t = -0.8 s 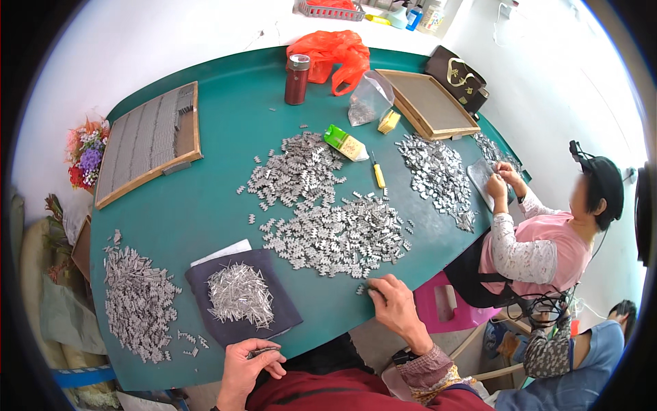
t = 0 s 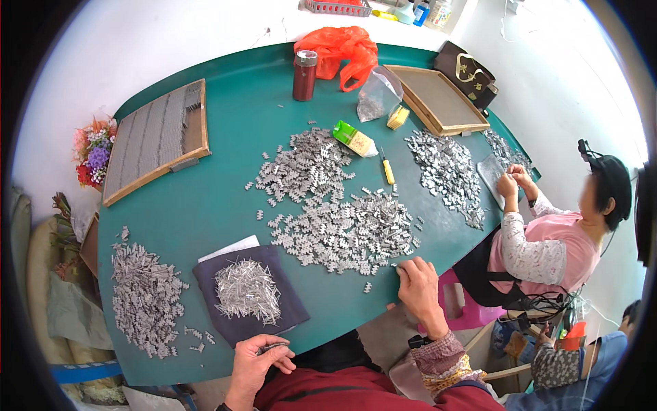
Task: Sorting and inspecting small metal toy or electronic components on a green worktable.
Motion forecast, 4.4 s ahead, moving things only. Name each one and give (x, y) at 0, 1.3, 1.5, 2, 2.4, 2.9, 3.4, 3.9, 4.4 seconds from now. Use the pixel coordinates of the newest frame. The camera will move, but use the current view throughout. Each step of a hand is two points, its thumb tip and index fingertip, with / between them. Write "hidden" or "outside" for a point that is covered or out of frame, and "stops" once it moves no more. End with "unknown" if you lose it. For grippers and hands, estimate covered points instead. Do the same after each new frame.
short strip of joined metal links: (272, 346) (248, 341) (249, 342) (231, 354) (231, 356) (233, 356) (235, 355) (237, 354) (243, 347)
small zigzag metal link: (395, 266) (265, 335) (262, 335) hidden hidden hidden hidden hidden hidden
thin metal pin: hidden hidden hidden hidden hidden hidden hidden (252, 321) (249, 339)
left hand: (283, 348)/(286, 344) (257, 340)/(261, 333) (256, 342)/(260, 334) (239, 351)/(243, 348) stops
right hand: (400, 269)/(403, 269) (271, 338)/(271, 333) (269, 339)/(265, 334) (250, 313)/(236, 308) (273, 320)/(256, 315) (241, 307)/(225, 303) (263, 310)/(246, 309) (262, 323)/(255, 322) (249, 336)/(249, 333)

